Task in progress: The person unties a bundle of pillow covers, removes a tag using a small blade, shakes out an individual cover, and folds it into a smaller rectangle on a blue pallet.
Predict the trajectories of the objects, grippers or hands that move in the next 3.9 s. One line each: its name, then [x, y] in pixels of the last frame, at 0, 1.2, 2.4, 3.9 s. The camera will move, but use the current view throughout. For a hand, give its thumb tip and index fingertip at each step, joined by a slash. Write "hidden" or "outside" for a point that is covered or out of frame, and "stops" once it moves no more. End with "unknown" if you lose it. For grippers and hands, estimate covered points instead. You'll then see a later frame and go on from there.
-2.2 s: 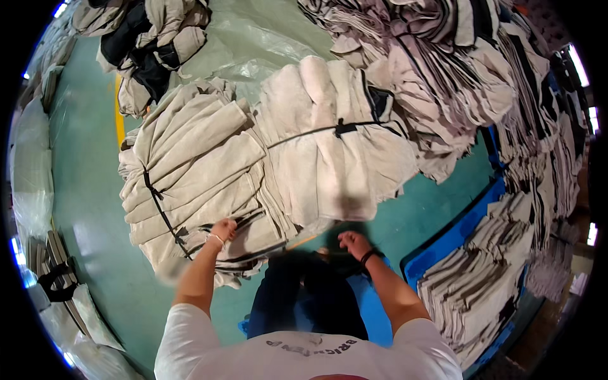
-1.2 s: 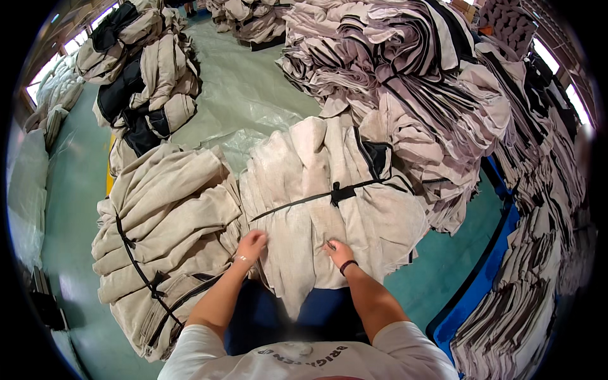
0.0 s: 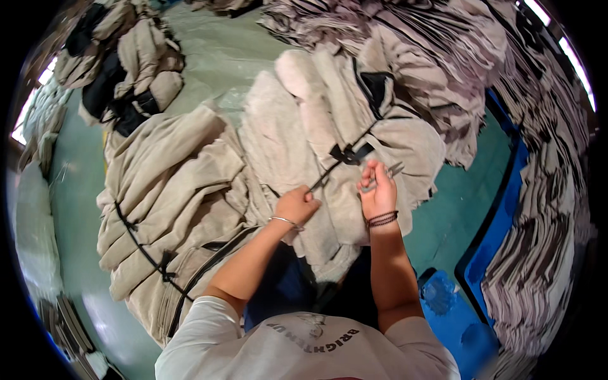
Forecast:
small metal thread snips: [382, 177] [378, 165] [356, 160] [359, 160]
black fabric tie strap: [337, 161] [362, 151] [353, 154] [351, 154]
bundle of beige pillow covers: [337, 157] [359, 154] stops
left hand: [317, 202]/[304, 203] [360, 159]/[350, 162] [343, 159]/[344, 168] [336, 160]/[339, 155]
right hand: [381, 163]/[371, 164] [380, 151]/[376, 147] [342, 159]/[339, 154] [349, 159]/[345, 168]

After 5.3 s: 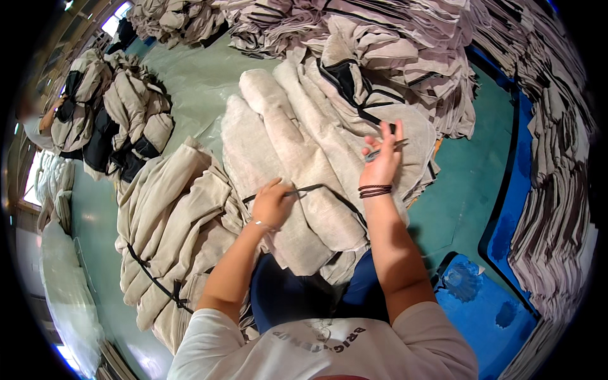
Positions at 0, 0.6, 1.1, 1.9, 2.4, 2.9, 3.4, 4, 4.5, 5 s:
small metal thread snips: [385, 149] [274, 224] [260, 223] [312, 188] [298, 186] [289, 196] [380, 237] [314, 228] [318, 255] [324, 287]
pink smartphone: hidden hidden hidden [411, 365] [531, 314] hidden hidden hidden hidden hidden
black fabric tie strap: [313, 188] [264, 186] stops
bundle of beige pillow covers: [318, 157] [318, 157] [318, 157] [318, 157] [318, 157] [318, 157] [318, 157] [314, 156] [309, 157] [302, 158]
left hand: [292, 198]/[290, 192] [272, 235]/[287, 242] [259, 232]/[267, 242] [308, 199]/[314, 210] [295, 194]/[301, 204] [286, 199]/[294, 208] [376, 264]/[378, 249] [222, 282]/[208, 283] [230, 282]/[224, 283] [229, 272]/[226, 271]
right hand: [395, 133]/[395, 123] [278, 236]/[267, 218] [406, 346]/[405, 345] [419, 367]/[416, 366] [516, 338]/[516, 332] [573, 237]/[572, 238] [368, 244]/[357, 245] [306, 237]/[308, 240] [304, 246]/[310, 244] [315, 281]/[319, 280]

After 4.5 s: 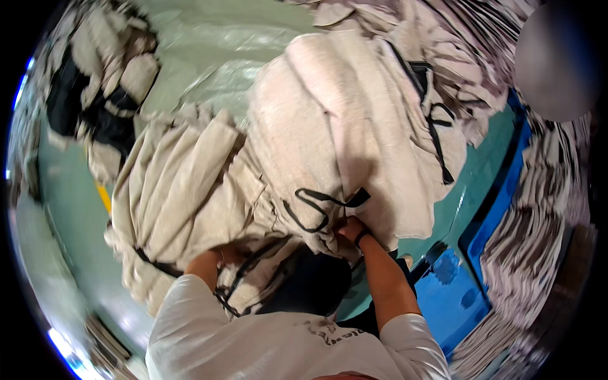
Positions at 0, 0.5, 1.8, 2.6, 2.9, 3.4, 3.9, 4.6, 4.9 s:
small metal thread snips: [357, 249] [363, 279] hidden hidden [348, 266] [378, 340] [374, 333] [364, 320] [376, 302]
black fabric tie strap: [318, 198] [318, 198] [318, 198] [318, 198] [325, 219] hidden hidden hidden hidden
bundle of beige pillow covers: [351, 142] [353, 149] [360, 160] [370, 225] [381, 235] [372, 173] [374, 208] [372, 244] [372, 244]
beige pillow cover with black trim: hidden hidden hidden hidden hidden [395, 190] [370, 229] [370, 232] [381, 260]
left hand: [246, 263]/[239, 263] [239, 248]/[235, 246] [246, 226]/[234, 231] [237, 224]/[227, 228] [310, 224]/[308, 208] [407, 167]/[427, 154] [308, 211]/[309, 197] [321, 241]/[338, 229] [344, 246]/[348, 242]
right hand: [332, 230]/[334, 227] [356, 274]/[358, 273] [332, 238]/[353, 219] [347, 259]/[348, 259] [340, 269]/[340, 264] [377, 334]/[378, 331] [371, 327]/[372, 323] [361, 316]/[364, 312] [373, 302]/[371, 290]

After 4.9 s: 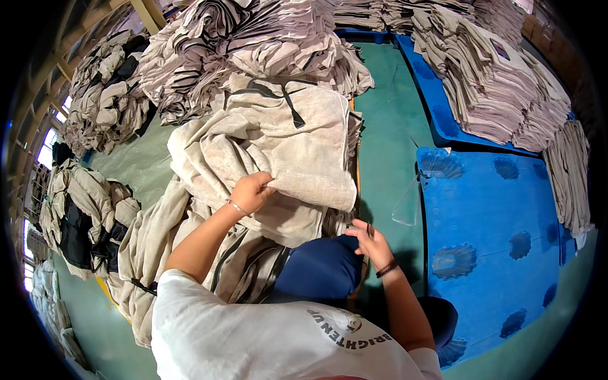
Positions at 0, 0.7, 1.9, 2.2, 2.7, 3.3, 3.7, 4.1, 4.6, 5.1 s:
small metal thread snips: [370, 231] [290, 230] [541, 145] [495, 254] [421, 333] [430, 318] [410, 338] [426, 334] [437, 325] [418, 318]
beige pillow cover with black trim: [280, 161] [284, 164] [413, 105] [524, 192] [472, 261] [477, 243] [475, 251] [468, 255] stops
left hand: [271, 192]/[269, 186] [252, 208]/[275, 203] [317, 61]/[330, 27] [455, 84]/[460, 89] [407, 209]/[398, 204] [422, 180]/[426, 164] [410, 274]/[414, 270] [416, 298]/[416, 299] [419, 287]/[415, 290] [382, 286]/[376, 289]
right hand: [360, 229]/[353, 225] [292, 233]/[299, 227] [522, 130]/[520, 129] unknown

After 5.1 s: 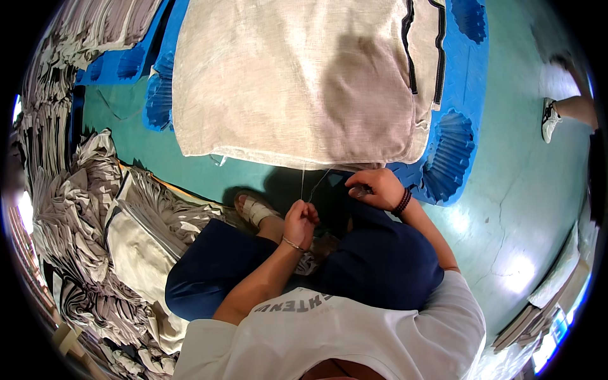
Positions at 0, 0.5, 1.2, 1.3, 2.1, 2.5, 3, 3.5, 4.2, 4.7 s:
small metal thread snips: [361, 190] [345, 170] [320, 133] [319, 132] [311, 107] [317, 135] [315, 135] [317, 153] [312, 130] [302, 169]
left hand: [303, 202]/[303, 213] [263, 178]/[271, 191] [301, 164]/[305, 159] [300, 162]/[303, 159] [303, 165]/[305, 164] [298, 166]/[302, 165] [301, 164]/[305, 163] [294, 166]/[296, 164] [288, 162]/[290, 163] [284, 161]/[285, 160]
right hand: [355, 193]/[352, 184] [336, 182]/[323, 175] [332, 132]/[317, 123] [330, 129]/[317, 121] [322, 114]/[321, 99] [333, 143]/[329, 131] [330, 142]/[327, 134] [335, 155]/[328, 148] [331, 135]/[326, 131] [311, 176]/[305, 163]

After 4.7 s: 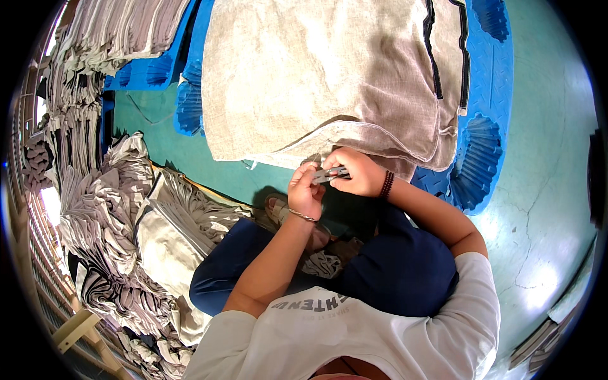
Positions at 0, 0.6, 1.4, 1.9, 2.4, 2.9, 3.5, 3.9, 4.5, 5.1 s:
small metal thread snips: [329, 175] [336, 143] [352, 117] [364, 108] [373, 119] [375, 145] [388, 160] [403, 147] [431, 136] hidden
beige pillow cover with black trim: [331, 76] [330, 76] [331, 75] [332, 75] [332, 77] [332, 77] [328, 79] [323, 78] [306, 65] [325, 44]
left hand: [311, 166]/[312, 166] [316, 166]/[317, 165] [325, 218]/[322, 203] [348, 161]/[341, 149] [344, 160]/[343, 164] [327, 194]/[325, 192] [262, 172]/[259, 166] [264, 185]/[256, 182] [293, 159]/[295, 154] [297, 159]/[300, 153]
right hand: [337, 182]/[331, 169] [353, 148]/[346, 141] [359, 129]/[353, 115] [364, 127]/[362, 107] [377, 133]/[373, 118] [385, 144]/[382, 133] [393, 144]/[389, 141] [400, 131]/[396, 136] [430, 124]/[427, 110] [436, 110]/[444, 113]

